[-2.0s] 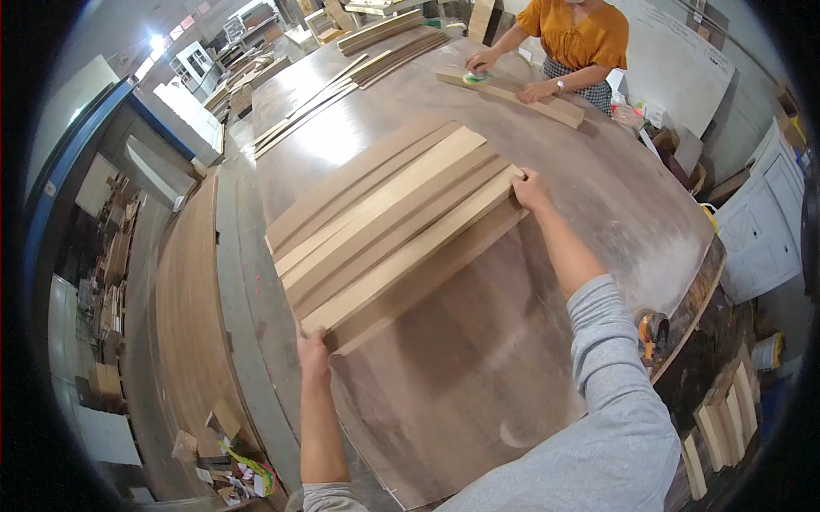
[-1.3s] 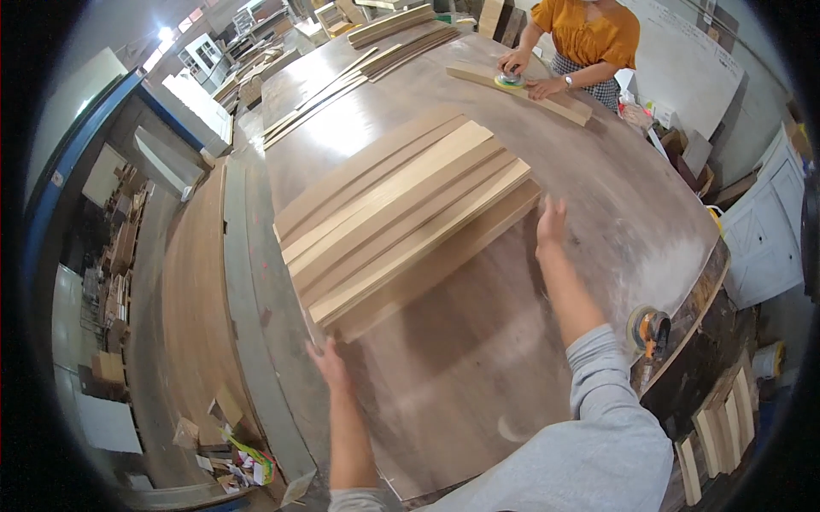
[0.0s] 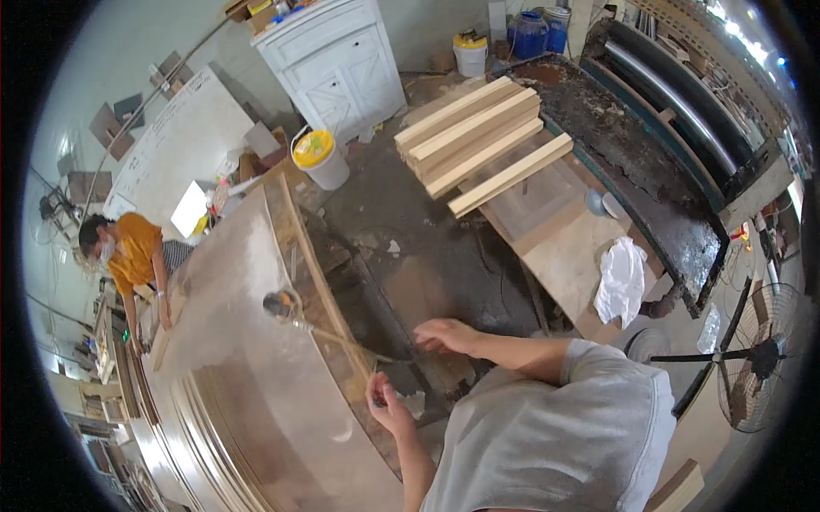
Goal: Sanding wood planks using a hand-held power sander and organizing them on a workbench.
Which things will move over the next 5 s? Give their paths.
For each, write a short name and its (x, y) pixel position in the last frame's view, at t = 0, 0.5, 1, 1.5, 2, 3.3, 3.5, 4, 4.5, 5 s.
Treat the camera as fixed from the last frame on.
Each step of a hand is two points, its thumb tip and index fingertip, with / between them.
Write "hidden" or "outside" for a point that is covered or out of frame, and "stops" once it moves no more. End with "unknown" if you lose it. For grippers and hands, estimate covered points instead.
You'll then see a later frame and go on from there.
bundle of wood planks: (511, 175) (511, 175) (518, 179) (499, 146) (490, 141) (465, 187) (412, 224) (345, 468) (332, 463) (355, 475)
left hand: (385, 385)/(373, 373) (434, 264)/(421, 270) (440, 269)/(441, 269) (417, 235)/(421, 238) (417, 217)/(419, 221) (500, 228)/(458, 214) (453, 271)/(408, 264) (407, 460)/(363, 478) (399, 465)/(356, 476) (392, 447)/(354, 464)
right hand: (420, 330)/(415, 333) (521, 200)/(517, 203) (537, 181)/(542, 195) (516, 155)/(517, 167) (507, 151)/(516, 170) (498, 142)/(478, 151) (425, 176)/(404, 190) (320, 385)/(327, 418) (344, 404)/(305, 407) (351, 385)/(310, 397)

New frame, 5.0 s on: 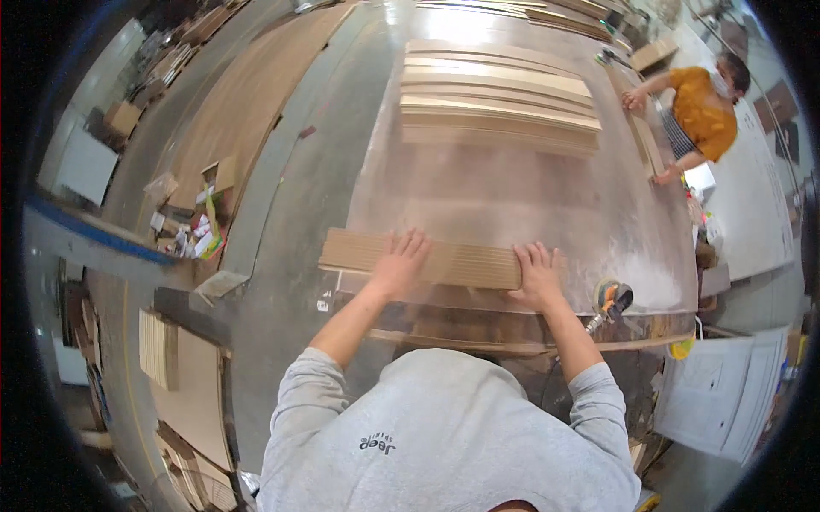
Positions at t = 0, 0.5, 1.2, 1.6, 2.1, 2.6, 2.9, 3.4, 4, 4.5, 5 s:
orange and black power sander: (614, 298) (614, 298) (614, 298) (614, 298) (614, 298) (614, 298) (614, 298) (614, 298) (614, 298) (610, 297) (566, 282)
bundle of wood planks: (429, 262) (427, 259) (430, 259) (434, 262) (454, 265) (451, 262) (450, 262) (448, 263) (446, 263) (453, 262) (453, 263)
left hand: (424, 285)/(429, 239) (359, 252)/(327, 228) (364, 257)/(337, 222) (399, 282)/(400, 233) (452, 287)/(455, 238) (449, 287)/(452, 239) (457, 285)/(455, 238) (459, 286)/(455, 240) (469, 287)/(460, 241) stops
right hand: (505, 294)/(519, 247) (509, 293)/(522, 245) (513, 293)/(523, 249) (507, 292)/(518, 250) (500, 291)/(509, 248) (526, 294)/(537, 250) (526, 294)/(537, 251) (503, 295)/(517, 247) (516, 284)/(538, 242) (612, 286)/(628, 287) (572, 273)/(584, 266)

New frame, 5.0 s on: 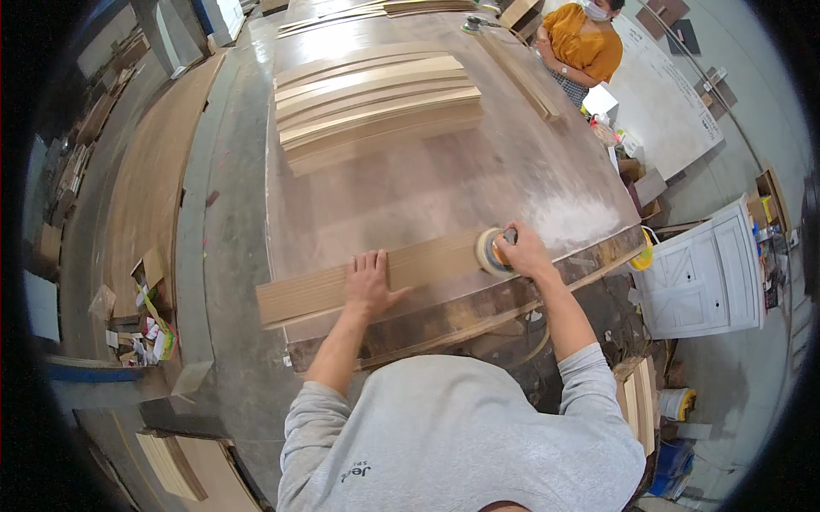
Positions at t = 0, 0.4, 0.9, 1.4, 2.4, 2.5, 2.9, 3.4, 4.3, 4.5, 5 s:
orange and black power sander: (497, 250) (441, 251) (424, 248) (413, 249) (459, 253) (490, 248) (410, 248) (411, 249) (525, 244) (528, 244) (513, 220)
right hand: (500, 239)/(509, 228) (445, 245)/(458, 229) (423, 248)/(436, 230) (417, 247)/(431, 227) (463, 249)/(478, 233) (481, 242)/(496, 227) (412, 245)/(422, 222) (415, 247)/(427, 225) (519, 237)/(533, 224) (525, 238)/(538, 227) (434, 285)/(427, 236)

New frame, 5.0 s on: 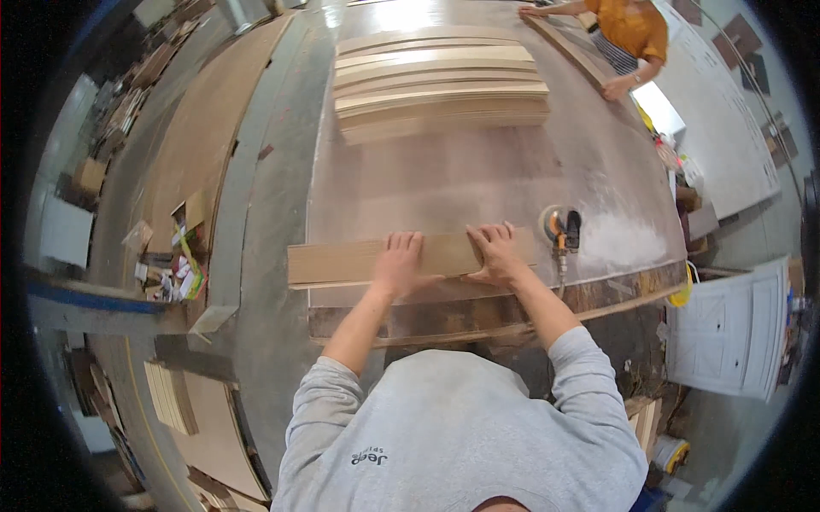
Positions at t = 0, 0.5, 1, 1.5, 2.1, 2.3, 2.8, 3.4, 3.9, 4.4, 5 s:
orange and black power sander: (560, 228) (560, 228) (568, 220) (460, 245) (443, 244) (381, 248) (371, 247) (411, 254) (424, 253) (398, 244) (380, 248)
left hand: (438, 277)/(419, 230) (376, 284)/(356, 238) (380, 283)/(359, 238) (386, 283)/(363, 239) (390, 281)/(367, 239) (389, 281)/(365, 238) stops
right hand: (468, 277)/(470, 227) (492, 250)/(500, 211) (566, 210)/(585, 198) (461, 236)/(478, 222) (442, 234)/(466, 216) (393, 245)/(411, 222) (386, 244)/(403, 221) (427, 249)/(447, 233) (436, 249)/(456, 232) (410, 247)/(426, 225) (396, 246)/(408, 224)

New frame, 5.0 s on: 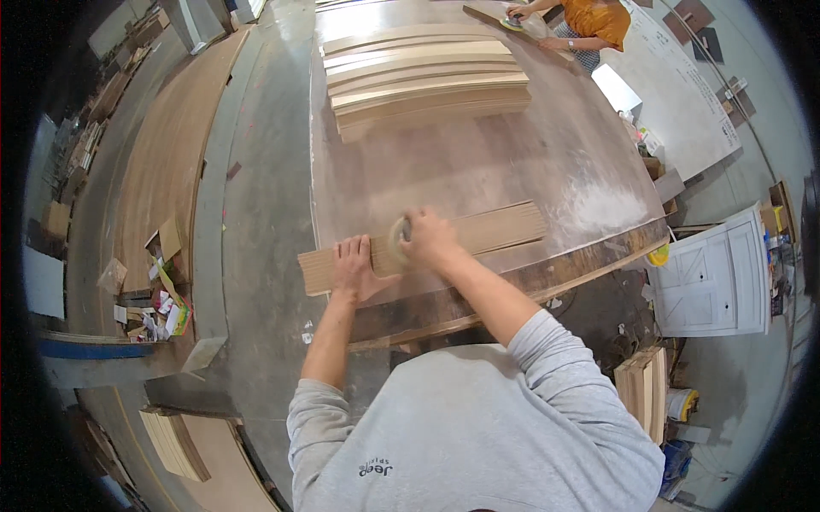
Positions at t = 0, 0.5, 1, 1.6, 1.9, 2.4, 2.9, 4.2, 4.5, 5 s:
orange and black power sander: (404, 238) (405, 238) (541, 206) (586, 203) (586, 203) (586, 203) (577, 199) (308, 294) (339, 277) (337, 274)
bundle of wood planks: (423, 244) (424, 244) (428, 242) (428, 246) (409, 253) (397, 254) (416, 246) (416, 253) (423, 248) (426, 250)
left hand: (396, 276)/(368, 237) (398, 276)/(367, 236) (391, 277)/(362, 236) (384, 284)/(354, 239) (389, 283)/(358, 239) (486, 255)/(463, 214) (494, 253)/(471, 213) (501, 223)/(490, 216) stops
right hand: (408, 239)/(415, 215) (405, 242)/(409, 216) (537, 200)/(549, 187) (514, 242)/(514, 200) (489, 258)/(476, 212) (500, 251)/(483, 211) (572, 187)/(583, 172) (342, 279)/(335, 265) (369, 266)/(365, 251) (361, 275)/(355, 257)

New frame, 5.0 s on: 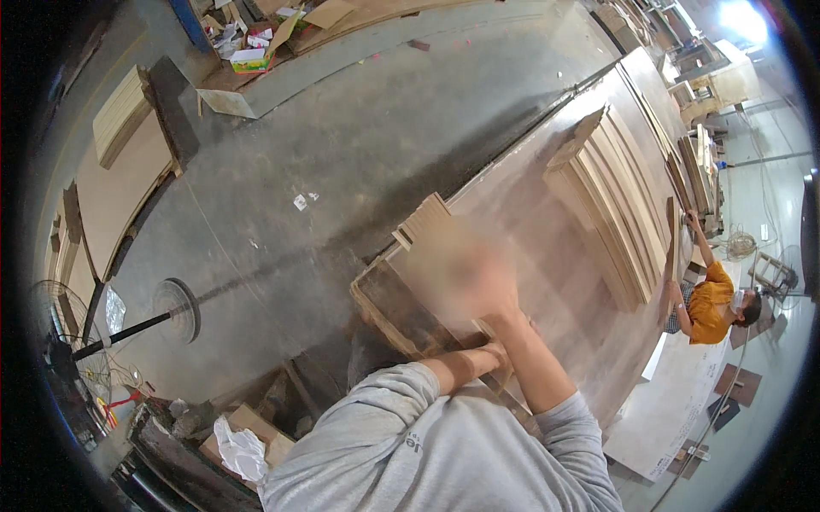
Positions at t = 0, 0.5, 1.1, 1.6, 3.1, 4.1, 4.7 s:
orange and black power sander: (464, 269) (472, 283) (471, 249) (425, 227) (461, 204) (449, 206) (450, 210)
left hand: (523, 340)/(524, 332) (534, 347)/(539, 342) stops
right hand: (444, 269)/(457, 252) (465, 289)/(475, 273) (458, 252)/(468, 242) (421, 236)/(427, 220) (452, 211)/(461, 200) (442, 203)/(453, 191) (438, 211)/(447, 198)

